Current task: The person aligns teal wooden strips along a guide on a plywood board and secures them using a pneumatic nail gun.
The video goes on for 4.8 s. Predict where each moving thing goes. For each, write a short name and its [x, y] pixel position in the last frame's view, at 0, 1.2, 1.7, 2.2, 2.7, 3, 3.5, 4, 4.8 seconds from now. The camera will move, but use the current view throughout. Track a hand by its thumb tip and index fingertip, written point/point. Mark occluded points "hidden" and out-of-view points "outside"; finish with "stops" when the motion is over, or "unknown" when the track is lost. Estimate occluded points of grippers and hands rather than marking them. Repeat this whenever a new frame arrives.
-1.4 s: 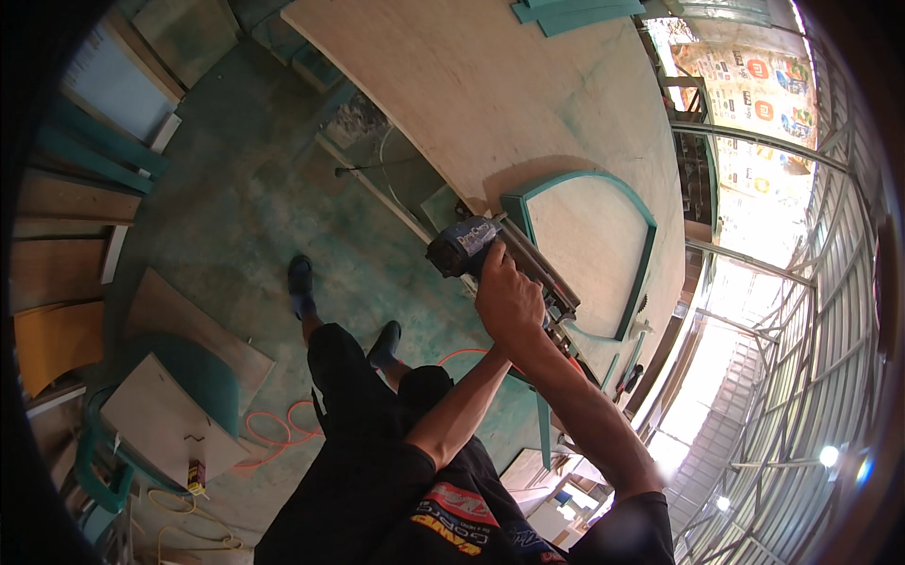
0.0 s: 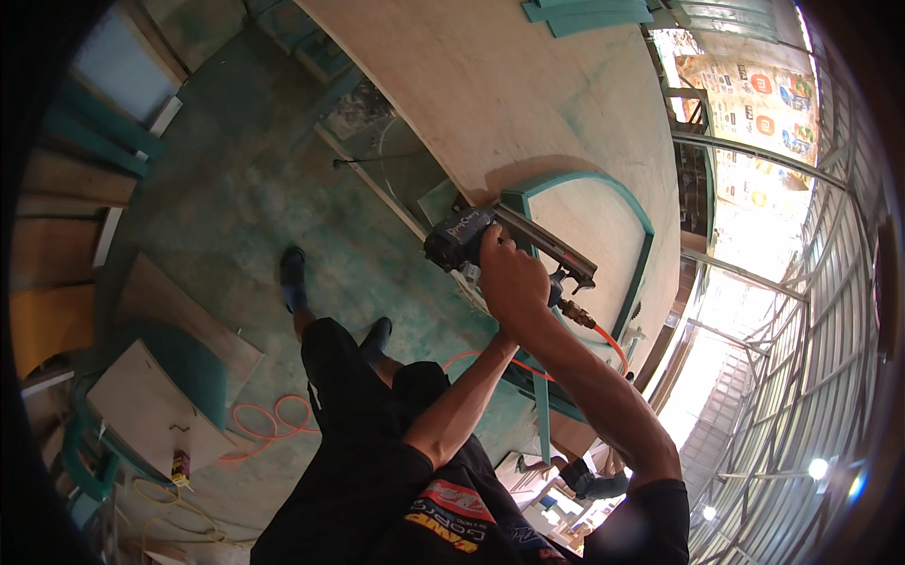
blue pneumatic nail gun: [498, 254] [508, 206] [514, 170] [519, 184] [515, 168] [525, 170] [514, 265] [505, 248] [505, 245]
long teal wooden strip: [539, 346] [534, 327] [532, 320] [536, 327] [534, 329] [536, 329] [534, 334] [534, 341] [535, 347]
left hand: [537, 285]/[514, 258] [540, 272]/[513, 245] [545, 272]/[516, 242] [546, 273]/[519, 245] [544, 270]/[512, 239] [547, 273]/[520, 245] [545, 283]/[528, 267] [552, 287]/[536, 269] [552, 293]/[538, 275]
right hand: [497, 264]/[503, 231] [526, 240]/[526, 219] [536, 172]/[529, 168] [544, 191]/[532, 177] [541, 179]/[530, 163] [554, 181]/[541, 165] [533, 288]/[531, 252] [514, 267]/[516, 236] [515, 260]/[518, 234]

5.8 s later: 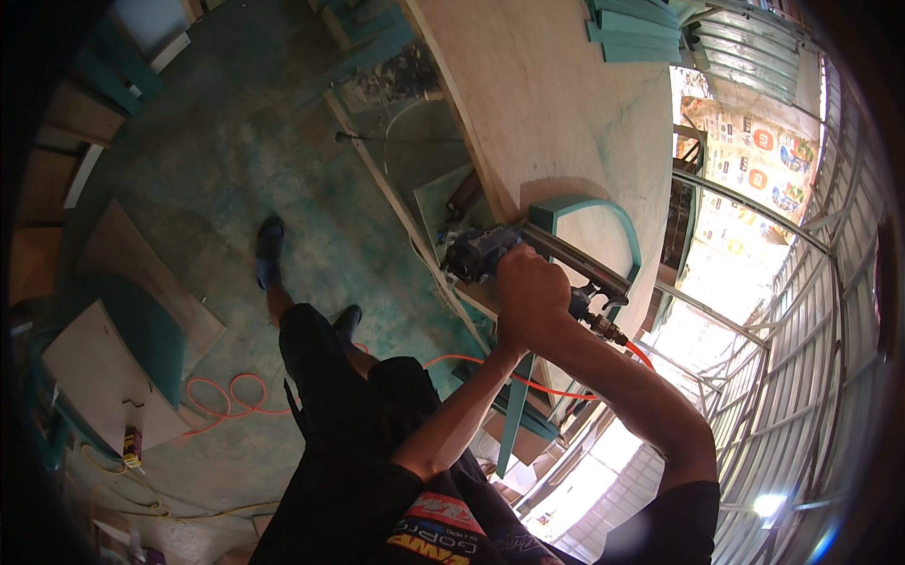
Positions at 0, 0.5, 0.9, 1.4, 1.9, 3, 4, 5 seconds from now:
blue pneumatic nail gun: [518, 263] [516, 267] [532, 331] [578, 424] [514, 442] [458, 414] [487, 390] [461, 450]
long teal wooden strip: [523, 369] [522, 369] [527, 347] [529, 328] [525, 327] [493, 308] [529, 383] [520, 385]
left hand: [555, 302]/[539, 274] [555, 298]/[536, 268] [546, 294]/[523, 264] [539, 292]/[513, 261] [535, 290]/[507, 260] [519, 251]/[502, 227] [512, 382]/[539, 373] [517, 371]/[532, 372]
right hand: [518, 283]/[530, 260] [513, 286]/[517, 277] [539, 358]/[551, 328] [569, 439]/[565, 442] [517, 444]/[514, 440] [475, 410]/[468, 411] [505, 385]/[496, 392] [478, 448]/[471, 451]

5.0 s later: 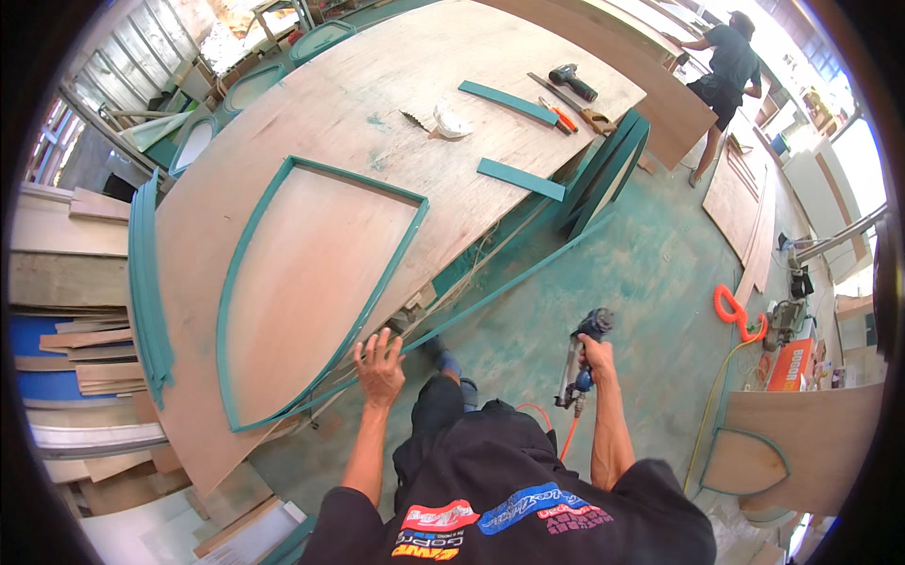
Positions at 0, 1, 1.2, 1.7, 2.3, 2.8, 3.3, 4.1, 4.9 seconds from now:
blue pneumatic nail gun: [584, 353] [553, 148] [534, 134] [524, 146] [524, 146] [524, 146] [524, 142] [525, 134] [646, 256]
long teal wooden strip: [431, 335] [450, 318] [451, 320] [451, 315] [443, 312] [418, 311] [421, 300] [400, 311] [383, 301]
short teal wooden strip: [520, 178] [520, 178] [520, 178] [511, 175] [605, 284] hidden hidden hidden hidden
left hand: [399, 358]/[397, 340] [395, 363]/[352, 329] [390, 365]/[351, 328] [388, 363]/[353, 329] [380, 361]/[348, 332] [376, 351]/[352, 337] [376, 343]/[355, 332] [375, 339]/[352, 328] [374, 320]/[361, 318]
right hand: [581, 334]/[583, 346] [535, 146]/[550, 148] [529, 138]/[521, 117] [526, 197]/[527, 175] [596, 287]/[609, 293] [565, 214]/[563, 223] [564, 157]/[549, 135] [528, 140]/[524, 131] [647, 248]/[647, 252]

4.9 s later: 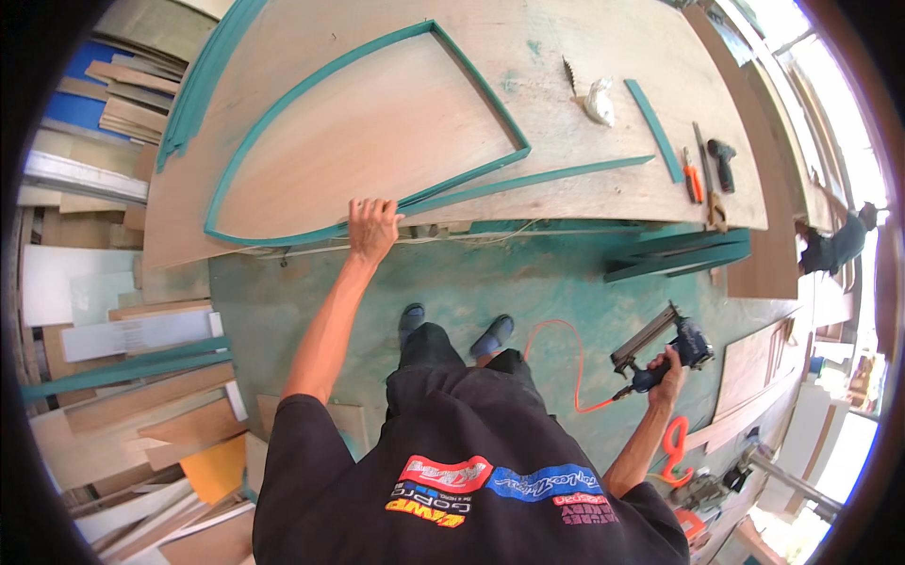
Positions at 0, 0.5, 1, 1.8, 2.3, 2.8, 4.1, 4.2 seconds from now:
blue pneumatic nail gun: [665, 353] [486, 392] [383, 348] [263, 271] [267, 262] [268, 262] [239, 276] [239, 278]
long teal wooden strip: [421, 206] [401, 212] [407, 194] [363, 171] [376, 163] [374, 167] [362, 162] [359, 162]
left hand: [400, 217]/[390, 208] [399, 218]/[399, 197] [414, 197]/[420, 170] [447, 182]/[446, 170] [456, 179]/[457, 161] [456, 188]/[458, 170] [461, 180]/[467, 170] [459, 180]/[465, 170]
right hand: [670, 347]/[667, 349] [483, 387]/[483, 392] [369, 350]/[376, 349] [256, 281]/[259, 279] [258, 271]/[260, 267] [260, 273]/[262, 267] [238, 287]/[232, 281] [239, 289]/[232, 281]

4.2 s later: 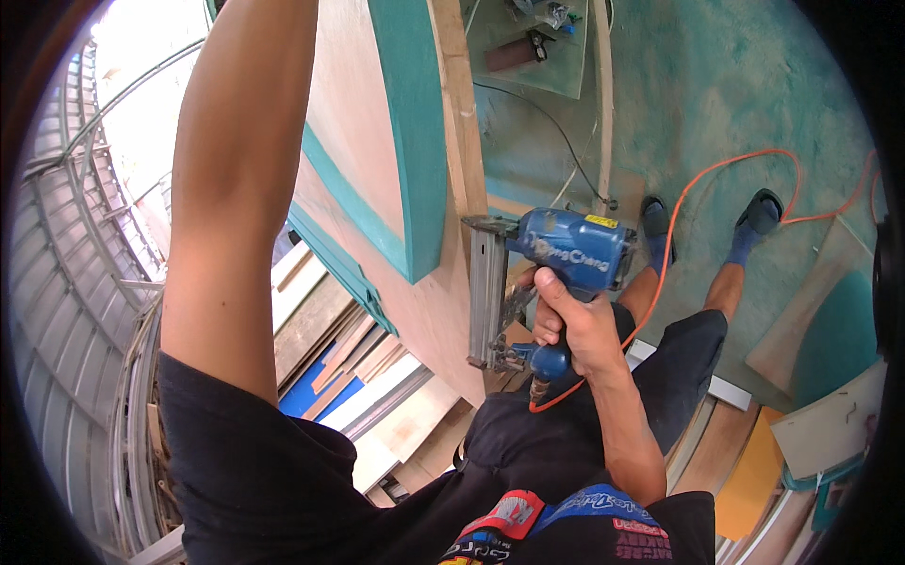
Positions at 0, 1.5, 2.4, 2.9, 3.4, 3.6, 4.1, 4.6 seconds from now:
blue pneumatic nail gun: [547, 268] [483, 335] [483, 334] [486, 331] [498, 341] [546, 346] hidden hidden
long teal wooden strip: [400, 21] [484, 58] [477, 52] [462, 53] [458, 45] [452, 36] outside hidden
right hand: [541, 272]/[527, 283] [468, 338]/[465, 332] [465, 340]/[464, 331] [477, 334]/[470, 328] [492, 347]/[483, 338] [555, 353]/[531, 339] [688, 411]/[671, 388] [764, 437]/[741, 405]

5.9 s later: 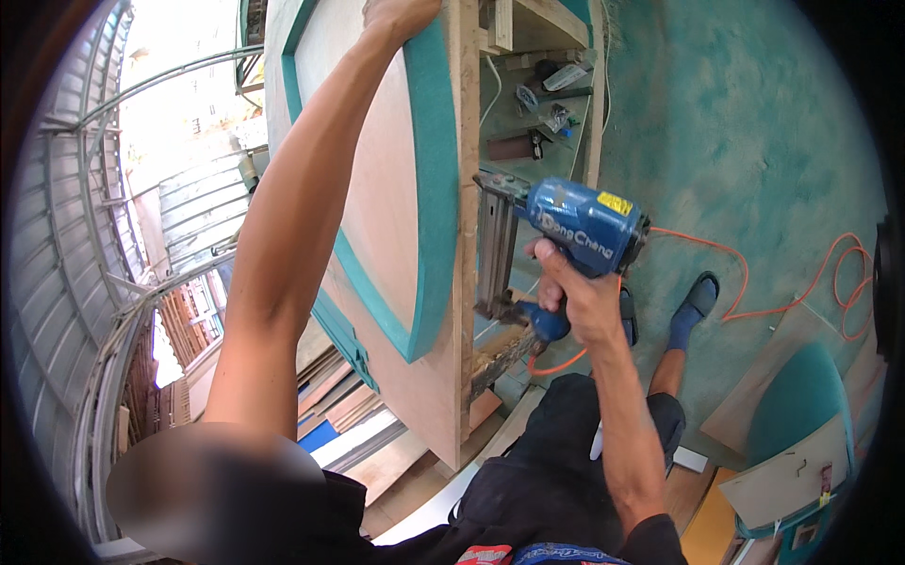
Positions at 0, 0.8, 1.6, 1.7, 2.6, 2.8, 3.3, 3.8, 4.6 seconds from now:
blue pneumatic nail gun: [554, 243] [539, 140] [540, 154] [539, 153] [531, 251] [533, 251] [545, 261] [532, 265] [559, 253]
long teal wooden strip: [426, 49] [421, 48] [422, 52] [421, 52] [420, 65] [425, 66] [423, 60] [428, 69] [428, 60]
left hand: outside [425, 2]/[392, 4] [426, 3]/[393, 4] outside/[390, 2] outside/[385, 3] outside/[390, 6] outside/[390, 4] outside/[390, 3] outside
right hand: [540, 247]/[534, 255] [524, 143]/[535, 156] [525, 161]/[528, 149] [523, 160]/[527, 152] [518, 262]/[519, 250] [518, 262]/[520, 254] [536, 267]/[530, 273] [520, 271]/[517, 277] [549, 260]/[545, 263]

